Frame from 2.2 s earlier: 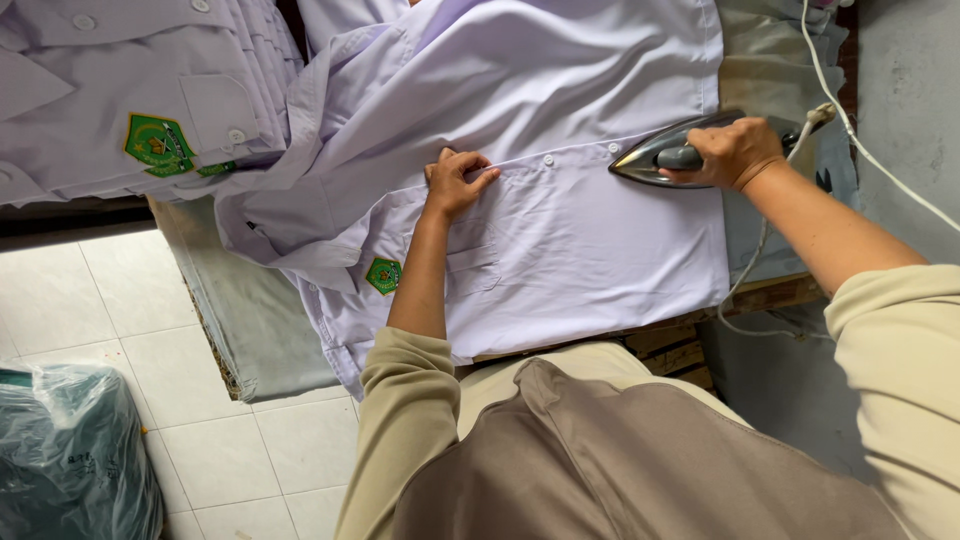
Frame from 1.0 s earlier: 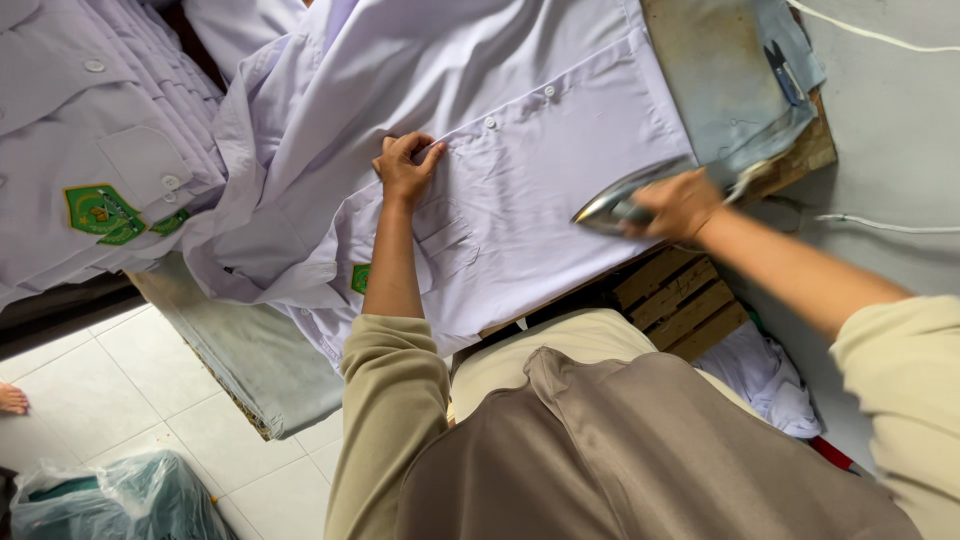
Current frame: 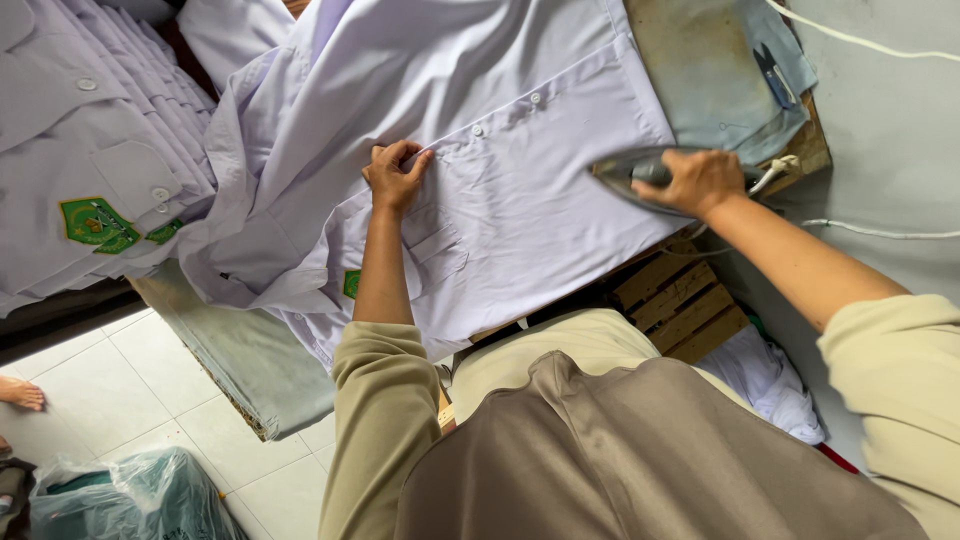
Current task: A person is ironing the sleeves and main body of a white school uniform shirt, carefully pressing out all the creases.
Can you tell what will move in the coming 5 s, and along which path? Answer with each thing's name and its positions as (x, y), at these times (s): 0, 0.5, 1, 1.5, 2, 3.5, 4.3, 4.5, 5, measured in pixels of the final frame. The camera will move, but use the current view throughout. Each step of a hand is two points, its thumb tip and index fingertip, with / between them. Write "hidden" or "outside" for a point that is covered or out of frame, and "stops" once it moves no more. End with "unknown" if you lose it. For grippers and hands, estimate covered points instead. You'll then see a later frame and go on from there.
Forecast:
grey and chrome electric iron: (669, 179) (655, 107) (640, 150) (554, 180) (475, 169) (443, 169) (473, 236) (462, 239) (393, 201)
white school uniform shirt with green badge: (456, 139) (455, 138) (445, 146) (429, 154) (417, 151) (429, 150) (411, 157) (407, 160) (401, 160)
left hand: (433, 153)/(422, 154) (431, 152)/(423, 155) (403, 178)/(394, 177) (394, 179)/(385, 180) (387, 175)/(379, 179) (367, 151)/(355, 154) (326, 211)/(322, 218) stops
right hand: (632, 193)/(676, 177) (632, 89)/(680, 86) (616, 180)/(644, 151) (527, 200)/(560, 176) (451, 171)/(489, 153) (426, 153)/(464, 150) (451, 227)/(494, 221) (442, 230)/(483, 225) (367, 185)/(406, 180)

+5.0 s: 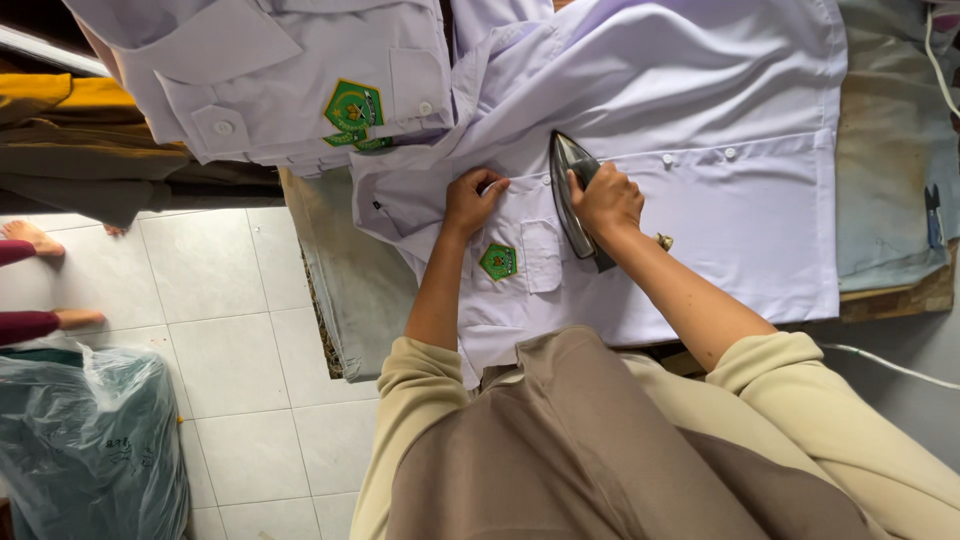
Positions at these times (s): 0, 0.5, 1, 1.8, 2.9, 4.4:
grey and chrome electric iron: (582, 198) (581, 204) (600, 215) (585, 206) (540, 258) (526, 261)
left hand: (510, 181)/(504, 183) (510, 181)/(504, 183) (510, 181)/(503, 183) (510, 179)/(502, 181) (481, 271)/(472, 217) (426, 197)/(425, 198)
right hand: (569, 175)/(601, 184) (569, 184)/(602, 193) (590, 193)/(621, 206) (573, 193)/(607, 200) (532, 248)/(562, 253) (518, 262)/(542, 255)

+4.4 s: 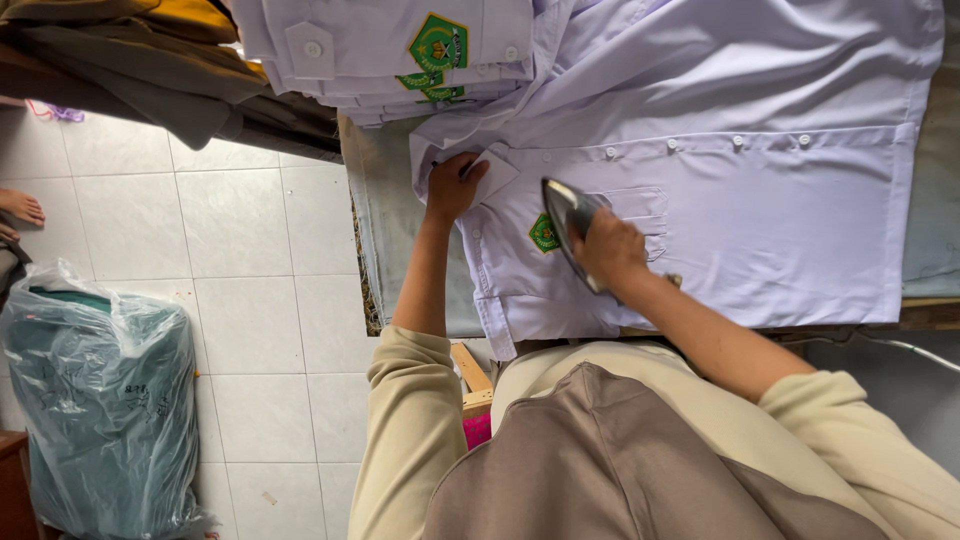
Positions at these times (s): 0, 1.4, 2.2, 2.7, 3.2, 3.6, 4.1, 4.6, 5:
grey and chrome electric iron: (582, 231) (571, 238) (554, 222) (601, 210) (601, 210) (601, 210) (601, 210) (596, 218) (584, 225)
white school uniform shirt with green badge: (670, 145) (658, 152) (653, 154) (643, 160) (641, 159) (638, 157) (634, 161) (642, 164) (650, 157)
left hand: (486, 157)/(481, 160) (421, 180)/(425, 199) (468, 275)/(469, 284) (461, 291)/(471, 292) (456, 301)/(458, 303) (454, 294)/(455, 295) (467, 300)/(451, 273) (472, 282)/(462, 258) (458, 198)/(460, 195)
right hand: (574, 231)/(599, 226) (550, 240)/(577, 223) (536, 226)/(563, 201) (450, 202)/(464, 172) (423, 184)/(440, 181) (431, 217)/(435, 178) (430, 223)/(423, 207) (556, 214)/(571, 181) (572, 236)/(596, 208)

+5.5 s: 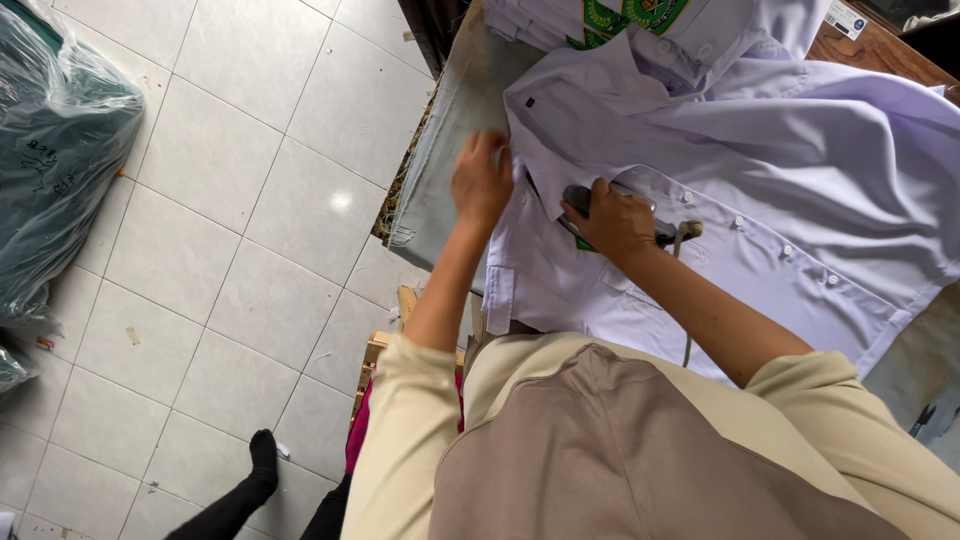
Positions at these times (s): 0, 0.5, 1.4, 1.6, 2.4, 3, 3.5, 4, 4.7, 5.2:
grey and chrome electric iron: (606, 219) (566, 211) (545, 198) (543, 201) (557, 265) (537, 257) (551, 252) (549, 248) (563, 257) (609, 303)
left hand: (517, 153)/(508, 149) (494, 251)/(485, 265) (490, 276)/(479, 288) (490, 279)/(480, 286) (484, 278)/(478, 283) stops
right hand: (564, 208)/(601, 204) (548, 206)/(583, 199) (523, 189)/(559, 180) (531, 190)/(566, 178) (540, 270)/(566, 256) (523, 264)/(538, 247) (527, 267)/(545, 248) (526, 265)/(544, 246) (539, 266)/(561, 249) (572, 304)/(603, 300)

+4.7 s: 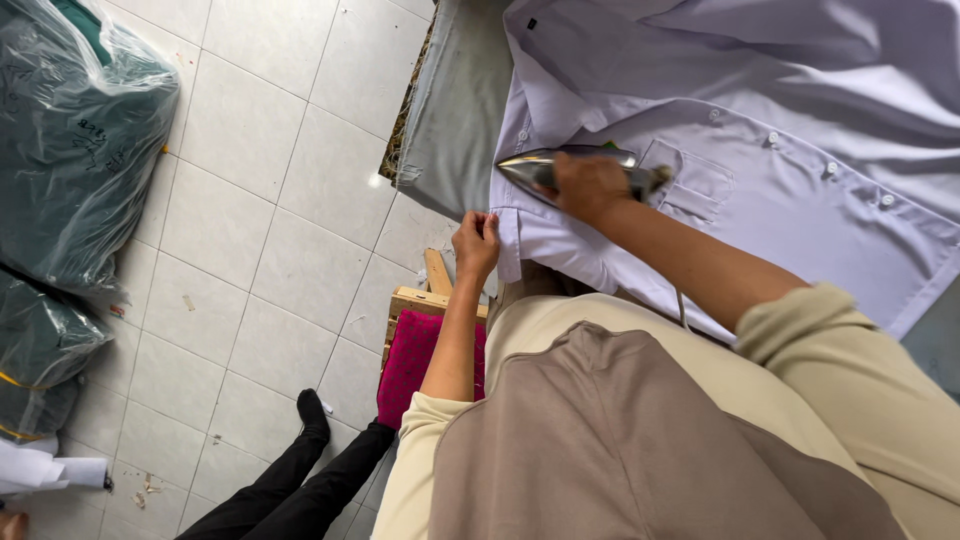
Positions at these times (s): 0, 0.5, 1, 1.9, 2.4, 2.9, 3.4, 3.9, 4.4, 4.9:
grey and chrome electric iron: (567, 177) (615, 223) (620, 228) (674, 280) (804, 318) (769, 290) (726, 264) (762, 245) (793, 338) (708, 321)
white school uniform shirt with green badge: (770, 139) (774, 140) (772, 143) (797, 152) (784, 155) (784, 151) (785, 150) (773, 167) (750, 180) (777, 171)
left hand: (490, 215)/(489, 221) (488, 214)/(491, 221) (489, 215)/(490, 221) (594, 195)/(592, 158) (638, 215)/(643, 175) (637, 215)/(642, 176) (635, 214)/(643, 175) (631, 217)/(638, 178) (620, 302)/(611, 287) (605, 277)/(607, 275)
right hand: (545, 194)/(568, 174) (581, 231)/(614, 226) (586, 234)/(617, 227) (641, 293)/(674, 286) (757, 312)/(801, 324) (722, 299)/(760, 299) (682, 297)/(702, 276) (719, 269)/(748, 265) (745, 340)/(789, 351) (668, 328)/(684, 331)

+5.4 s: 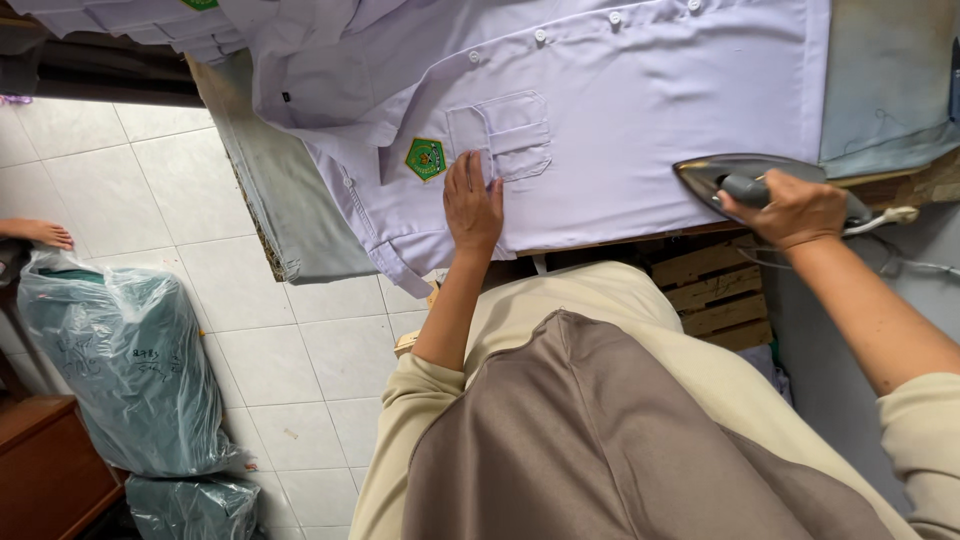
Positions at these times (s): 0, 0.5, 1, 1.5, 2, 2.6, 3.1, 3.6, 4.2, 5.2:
grey and chrome electric iron: (759, 189) (625, 145) (470, 128) (494, 139) (762, 108) (861, 22) (815, 87) stops
white school uniform shirt with green badge: (543, 54) (536, 41) (525, 50) (523, 46) (536, 37) (527, 41) (529, 44) (530, 42) (533, 47) (534, 49)
left hand: (495, 181)/(475, 154) (434, 186)/(435, 182) (431, 190)/(435, 185) (457, 178)/(447, 159) (470, 160)/(469, 154) stops
right hand: (722, 190)/(772, 195) (603, 144)/(645, 141) (461, 124)/(494, 109) (491, 144)/(526, 130) (751, 88)/(801, 103) (795, 54)/(840, 61) (739, 117)/(760, 104) (477, 160)/(483, 154) (485, 159)/(484, 154) (467, 133)/(472, 132)

